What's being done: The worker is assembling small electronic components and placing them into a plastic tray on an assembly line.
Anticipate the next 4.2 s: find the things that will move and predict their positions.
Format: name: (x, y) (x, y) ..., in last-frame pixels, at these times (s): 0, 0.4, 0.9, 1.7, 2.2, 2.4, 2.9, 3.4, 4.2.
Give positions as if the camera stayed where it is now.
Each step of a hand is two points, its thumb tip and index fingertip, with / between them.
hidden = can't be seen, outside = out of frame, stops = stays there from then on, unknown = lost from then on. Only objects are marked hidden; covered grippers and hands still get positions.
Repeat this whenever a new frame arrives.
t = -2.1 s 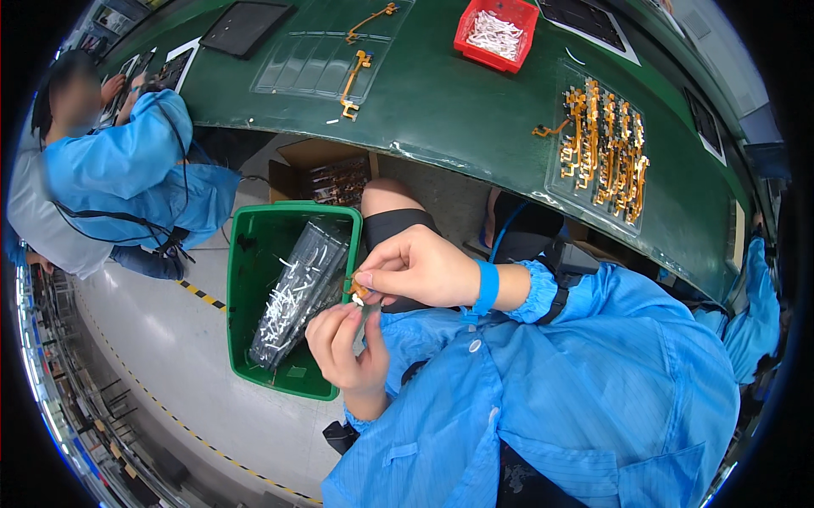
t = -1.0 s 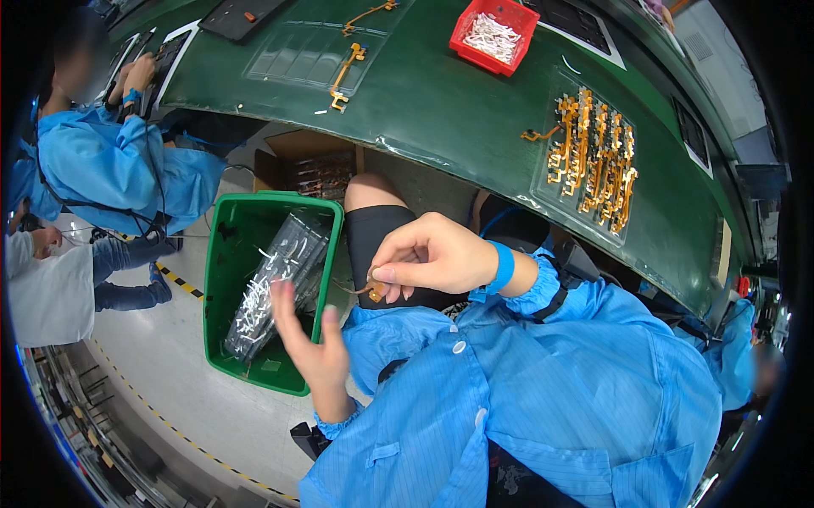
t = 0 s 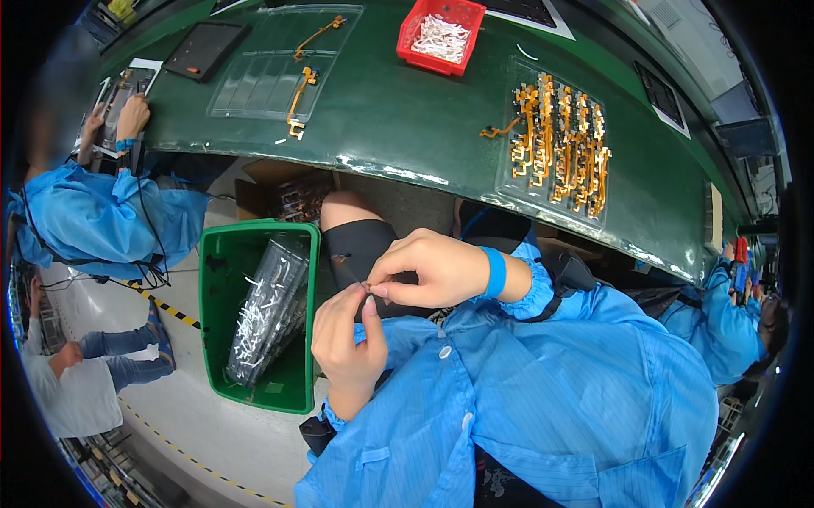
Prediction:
orange flex cable: (365, 287) (370, 302) (343, 312) (368, 303) (367, 300) (366, 299) (370, 303) (367, 295) (272, 111)
left hand: (366, 300)/(359, 289) (343, 305)/(340, 297) (290, 313)/(284, 300) (369, 303)/(363, 312) (359, 301)/(357, 290) (360, 305)/(360, 298) (257, 332)/(237, 322) (356, 283)/(356, 285) (240, 121)/(247, 121)
right hand: (386, 294)/(379, 293) (388, 307)/(383, 303) (378, 313)/(376, 313) (377, 304)/(379, 309) (381, 301)/(373, 302) (381, 304)/(378, 307) (384, 301)/(380, 304) (378, 300)/(376, 290) (314, 112)/(309, 103)

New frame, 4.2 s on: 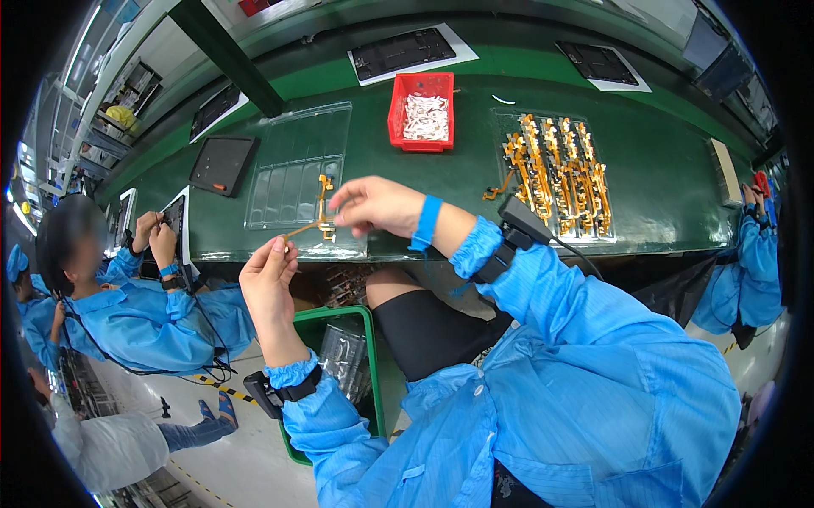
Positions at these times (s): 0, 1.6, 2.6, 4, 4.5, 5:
orange flex cable: (303, 229) (299, 207) stops
orange flex cable: hidden (509, 179) (501, 164) (485, 228) (450, 312) (420, 360)
left hand: (279, 240)/(283, 237) (512, 213)/(506, 196) (491, 155)/(493, 163) (446, 252)/(452, 259) (403, 327)/(407, 318) (410, 359)/(405, 359)
right hand: (337, 222)/(331, 213) (572, 231)/(577, 205) (579, 229)/(576, 209) (541, 220)/(518, 220) (488, 273)/(478, 292) (422, 355)/(430, 360)

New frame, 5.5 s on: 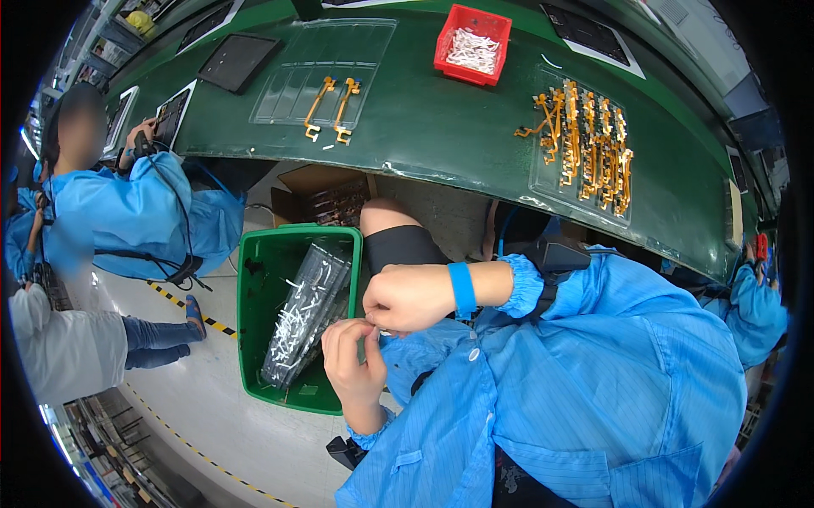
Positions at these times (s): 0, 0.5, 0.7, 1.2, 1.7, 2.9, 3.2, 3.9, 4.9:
orange flex cable: (380, 330) (333, 283) (340, 296) (365, 303) (375, 295) (398, 277) (378, 280) (388, 280) (405, 284)
left hand: (372, 330)/(368, 329) (296, 347)/(286, 342) (343, 324)/(332, 323) (368, 310)/(361, 311) (299, 340)/(277, 332) (393, 284)/(384, 272) (344, 301)/(341, 288) (366, 301)/(381, 299) (384, 290)/(379, 277)
right hand: (374, 319)/(392, 327) (333, 266)/(335, 282) (337, 283)/(334, 291) (367, 301)/(366, 297) (372, 285)/(365, 290) (407, 282)/(400, 279) (407, 286)/(400, 282) (427, 271)/(421, 273) (412, 284)/(409, 288)

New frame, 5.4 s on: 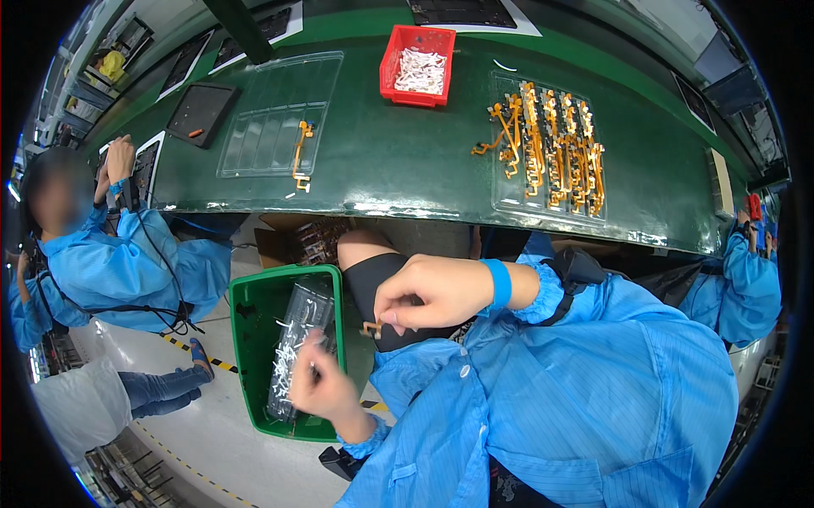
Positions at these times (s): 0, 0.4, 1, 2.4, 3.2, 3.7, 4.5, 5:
orange flex cable: (375, 328) (365, 323) (369, 275) (276, 166) (280, 154) stops
orange flex cable: (506, 132) (506, 132) (506, 132) (506, 132) (506, 132) (489, 134) (518, 195) (387, 329)
left hand: (314, 347)/(313, 332) (284, 364)/(291, 379) (335, 294)/(346, 291) (270, 187)/(271, 189) (502, 168)/(500, 153) (493, 165)/(486, 159) (485, 230)/(478, 237) (354, 380)/(365, 379)
right hand: (391, 322)/(388, 324) (375, 314)/(380, 323) (398, 291)/(380, 273) (271, 135)/(269, 134) (582, 196)/(590, 176) (572, 209)/(581, 177) (532, 205)/(493, 182) (408, 279)/(384, 280)

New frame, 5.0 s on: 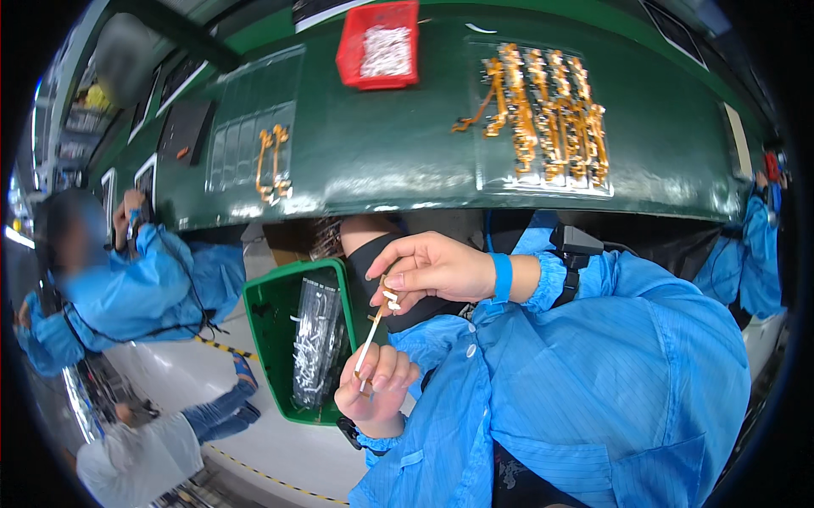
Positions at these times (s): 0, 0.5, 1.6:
orange flex cable: (373, 333) (302, 355) (301, 363)
left hand: (348, 381)/(360, 378) (306, 385)/(298, 384) (296, 400)/(292, 402)
right hand: (392, 280)/(371, 280) (302, 348)/(298, 347) (296, 356)/(297, 354)

